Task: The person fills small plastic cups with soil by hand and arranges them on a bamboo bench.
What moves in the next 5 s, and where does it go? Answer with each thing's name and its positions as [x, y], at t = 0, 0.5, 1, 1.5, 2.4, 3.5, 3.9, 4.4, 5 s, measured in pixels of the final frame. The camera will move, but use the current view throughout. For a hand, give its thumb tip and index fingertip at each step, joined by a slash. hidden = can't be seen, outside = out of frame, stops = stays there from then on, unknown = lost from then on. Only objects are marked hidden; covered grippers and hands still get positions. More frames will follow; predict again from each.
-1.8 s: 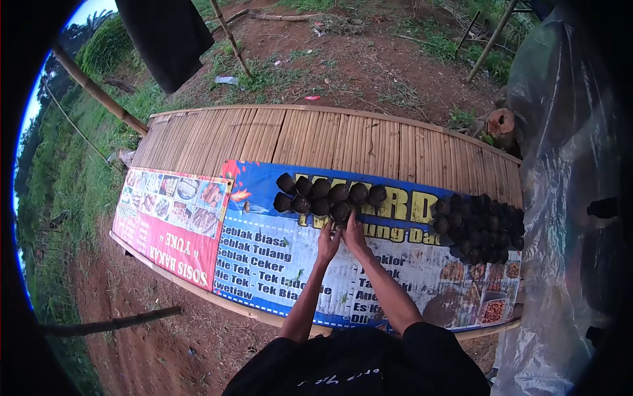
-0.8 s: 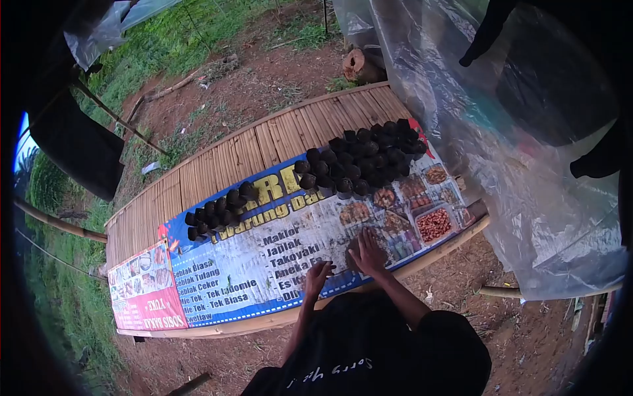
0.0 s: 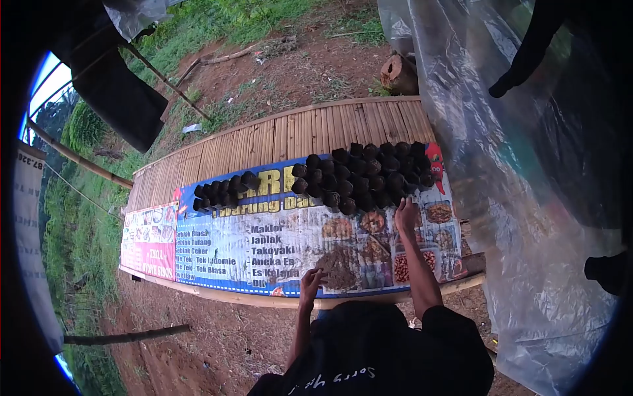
small black plastic cup: [400, 198] [399, 217] [333, 260] [333, 260] [330, 260] [329, 265] stops
left hand: [319, 272]/[322, 269] [324, 265]/[325, 263] [329, 261]/[326, 257] [323, 258]/[322, 254] [327, 260]/[321, 260] [323, 266]/[320, 264] [327, 260]/[322, 255] [322, 264]/[320, 263] [328, 276]/[323, 256]
right hand: [401, 198]/[405, 201] [409, 216]/[409, 219] [344, 258]/[347, 260] [362, 259]/[359, 250] [340, 259]/[345, 256] [340, 263]/[344, 265] [334, 270]/[339, 281] [345, 264]/[348, 267] [353, 259]/[354, 255]

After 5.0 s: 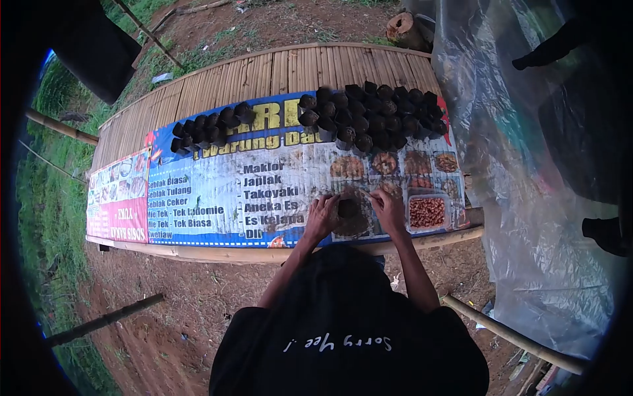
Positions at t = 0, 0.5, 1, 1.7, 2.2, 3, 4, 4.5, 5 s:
small flat wooden stick: [363, 193] [346, 205] hidden hidden [346, 207] [345, 206] [349, 206] [347, 209] hidden
right hand: [375, 199]/[376, 195] [349, 209]/[350, 205] [348, 213]/[350, 209] [349, 209]/[349, 205] [352, 208]/[353, 205] [351, 210]/[350, 205] [352, 211]/[353, 206] [350, 210]/[349, 206] [348, 210]/[347, 206]

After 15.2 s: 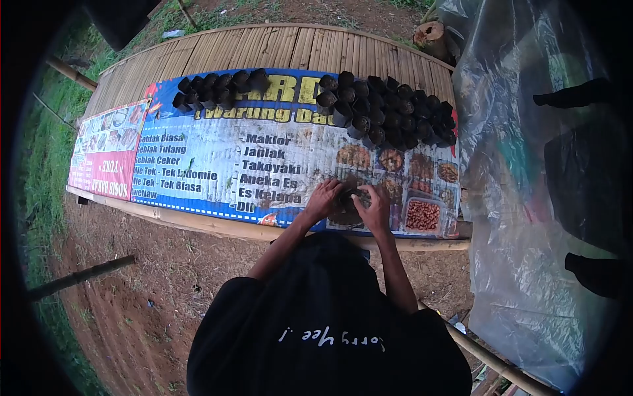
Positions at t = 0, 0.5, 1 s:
right hand: [359, 197]/[362, 192] [422, 220]/[430, 211] [428, 217]/[431, 213]

